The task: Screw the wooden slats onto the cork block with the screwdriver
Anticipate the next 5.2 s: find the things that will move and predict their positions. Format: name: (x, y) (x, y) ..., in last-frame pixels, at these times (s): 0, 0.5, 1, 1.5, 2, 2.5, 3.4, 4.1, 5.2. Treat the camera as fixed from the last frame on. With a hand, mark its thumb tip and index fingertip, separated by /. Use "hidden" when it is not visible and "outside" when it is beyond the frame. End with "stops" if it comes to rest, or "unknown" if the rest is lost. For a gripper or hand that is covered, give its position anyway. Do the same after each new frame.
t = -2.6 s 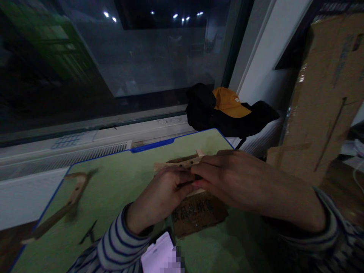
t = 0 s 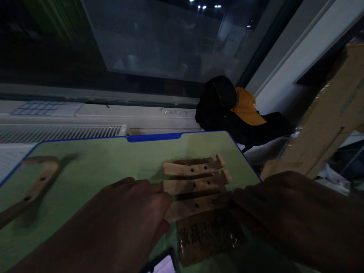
small black screwdriver: hidden hidden hidden hidden (239, 204) (229, 200) (241, 199) (239, 197) hidden
curved wooden slat with two holes: hidden (196, 206) (201, 210) (199, 210) (198, 217) (195, 214) hidden hidden hidden

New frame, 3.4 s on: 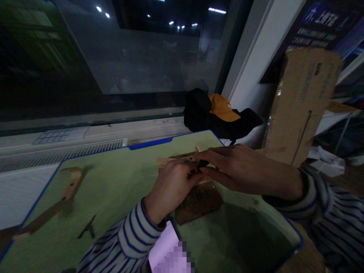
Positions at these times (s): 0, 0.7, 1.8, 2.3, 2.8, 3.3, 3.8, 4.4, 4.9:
left hand: (202, 174)/(203, 173) (204, 176)/(206, 176) (204, 178)/(208, 182) (204, 176)/(208, 177) (204, 177)/(207, 177) (200, 177)/(203, 182) (205, 178)/(206, 179) stops

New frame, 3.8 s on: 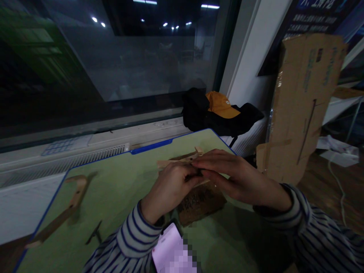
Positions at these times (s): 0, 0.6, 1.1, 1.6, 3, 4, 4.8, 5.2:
right hand: (205, 176)/(189, 167) (199, 175)/(193, 166) (201, 176)/(197, 169) (203, 174)/(196, 164) (203, 174)/(195, 170) (205, 168)/(198, 167) (207, 171)/(196, 170) (205, 167)/(200, 166)

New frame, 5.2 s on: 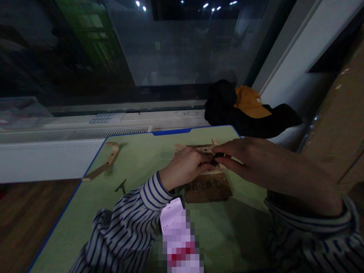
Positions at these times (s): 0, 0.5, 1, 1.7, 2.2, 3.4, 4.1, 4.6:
right hand: (219, 156)/(214, 155) (221, 156)/(212, 149) (220, 156)/(210, 148) (218, 156)/(208, 148) (221, 156)/(208, 148) (219, 157)/(211, 150) (220, 155)/(217, 158) (220, 157)/(216, 162)

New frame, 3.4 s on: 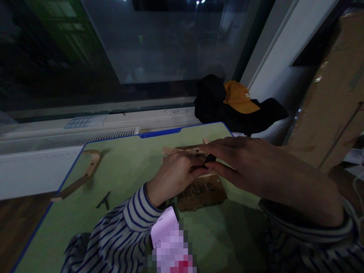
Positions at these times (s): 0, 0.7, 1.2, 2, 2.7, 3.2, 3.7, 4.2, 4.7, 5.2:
small black screwdriver: (209, 159) hidden hidden hidden hidden (204, 161) (207, 165) (210, 166) stops
left hand: (208, 170)/(208, 169) (207, 169)/(207, 169) (203, 170)/(207, 171) (202, 170)/(206, 174) (202, 169)/(206, 170) (207, 169)/(207, 170) (169, 170)/(171, 165) (168, 182)/(164, 167) (166, 181)/(167, 170) (167, 182)/(167, 170)
right hand: (211, 162)/(202, 154) (212, 159)/(209, 162) (212, 161)/(208, 167) (212, 162)/(205, 164) (214, 162)/(205, 163) (212, 163)/(197, 159) (216, 168)/(203, 160) (222, 167)/(204, 167) (217, 169)/(212, 170) (214, 169)/(211, 167)

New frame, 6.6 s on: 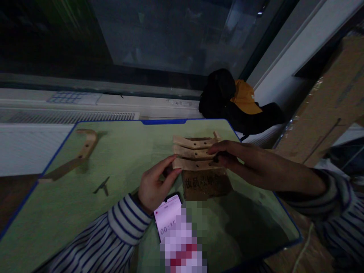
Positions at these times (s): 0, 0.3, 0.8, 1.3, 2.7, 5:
small black screwdriver: (217, 158) (219, 155) (222, 155) (221, 156) (223, 153) (218, 148)
curved wooden slat with two holes: (196, 165) (196, 164) (200, 167) hidden hidden (203, 152)
left hand: (178, 170)/(176, 157) (180, 170)/(177, 157) (185, 167)/(185, 161) (225, 161)/(218, 158) (223, 162)/(225, 160) unknown
right hand: (222, 162)/(209, 151) (219, 156)/(213, 148) (222, 156)/(217, 141) (229, 153)/(219, 138) (227, 158)/(225, 147) (225, 158)/(219, 138)

